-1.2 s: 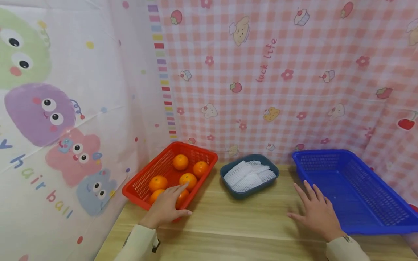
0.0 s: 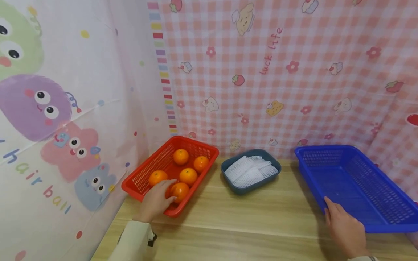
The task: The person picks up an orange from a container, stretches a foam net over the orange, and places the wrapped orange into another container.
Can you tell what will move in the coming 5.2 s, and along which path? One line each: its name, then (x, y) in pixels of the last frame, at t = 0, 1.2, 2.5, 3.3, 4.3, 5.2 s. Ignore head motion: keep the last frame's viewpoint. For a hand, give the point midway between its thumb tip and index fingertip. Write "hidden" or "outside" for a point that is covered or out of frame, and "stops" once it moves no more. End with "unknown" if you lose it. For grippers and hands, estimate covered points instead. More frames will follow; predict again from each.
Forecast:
orange: hidden (157, 191) (222, 190) (224, 197) stops
left hand: (178, 187) (183, 188) (223, 185) (225, 192) (224, 187) (200, 183)

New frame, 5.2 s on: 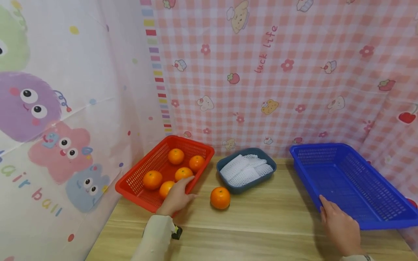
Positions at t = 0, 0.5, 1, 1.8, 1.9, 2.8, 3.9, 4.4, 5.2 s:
white foam net: hidden hidden hidden (233, 169) (234, 169) (237, 171) (240, 186) (239, 198) (233, 202)
left hand: (195, 183) (195, 182) (195, 182) (195, 183) (196, 183) (196, 183) (229, 185) (227, 183) (228, 191)
right hand: (314, 199) (309, 193) (258, 172) (229, 172) (229, 172) (241, 167) (243, 186) (244, 184) (237, 194)

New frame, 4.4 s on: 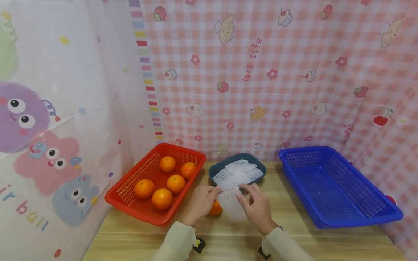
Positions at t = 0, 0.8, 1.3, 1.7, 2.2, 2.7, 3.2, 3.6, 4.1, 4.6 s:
orange: (215, 207) (215, 207) (215, 207) (215, 207) (212, 203) (214, 201) (210, 198) (215, 192) (226, 198) (225, 201)
white foam net: (231, 202) (225, 206) (226, 204) (228, 209) (232, 208) (235, 208) (234, 208) (232, 208) (231, 212) (232, 209)
left hand: (219, 188) (220, 196) (220, 195) (222, 197) (211, 192) (214, 196) (210, 193) (213, 185) (222, 191) (222, 195)
right hand: (235, 188) (229, 198) (225, 196) (225, 202) (228, 202) (232, 201) (231, 201) (229, 200) (225, 196) (230, 193)

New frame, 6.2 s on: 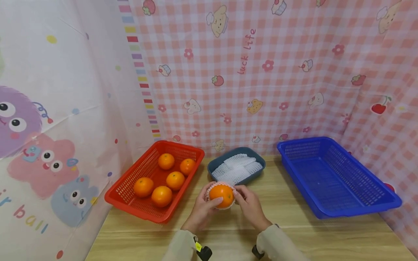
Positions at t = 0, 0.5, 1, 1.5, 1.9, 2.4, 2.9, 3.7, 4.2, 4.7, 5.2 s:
orange: (221, 196) (218, 194) (222, 195) (220, 195) (218, 193) (220, 194) (219, 192) (222, 203) (224, 204) (229, 206) (232, 204)
white foam net: (221, 190) (218, 189) (222, 188) (219, 189) (219, 190) (220, 190) (219, 193) (221, 204) (223, 204) (227, 206) (231, 205)
left hand: (218, 186) (216, 185) (216, 185) (215, 186) (215, 184) (214, 185) (212, 186) (217, 194) (218, 193) (195, 175) (186, 186)
right hand: (230, 187) (227, 193) (230, 185) (229, 189) (225, 196) (227, 192) (222, 202) (219, 199) (222, 201) (224, 201) (228, 201)

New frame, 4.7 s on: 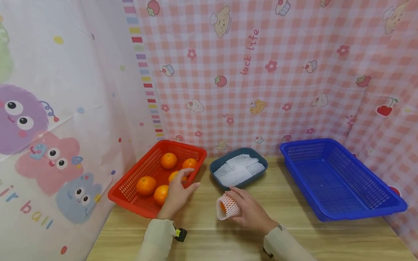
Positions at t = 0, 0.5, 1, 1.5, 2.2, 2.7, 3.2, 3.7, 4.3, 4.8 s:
orange: (230, 206) (233, 204) (247, 196) (280, 176) (323, 182) (324, 193) (331, 195) (339, 198) stops
white foam net: (229, 206) (232, 205) (246, 197) (278, 176) (321, 181) (322, 192) (331, 195) (341, 198) stops
left hand: (197, 175) (188, 185) (187, 186) (188, 186) (188, 186) (188, 186) (188, 186) (188, 186) (188, 186) (178, 181)
right hand: (226, 201) (229, 201) (244, 194) (275, 175) (316, 179) (319, 189) unknown

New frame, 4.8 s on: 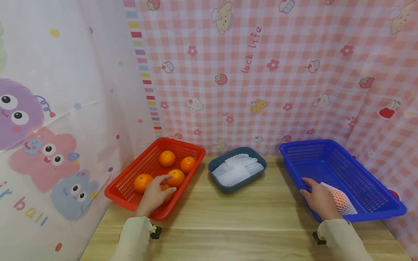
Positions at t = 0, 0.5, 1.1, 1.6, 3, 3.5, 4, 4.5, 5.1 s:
orange: (164, 193) (163, 193) (164, 191) (167, 176) (209, 192) stops
left hand: (176, 180) (168, 188) (169, 187) (173, 173) (210, 189) (212, 192) (212, 192) (205, 181) (185, 185)

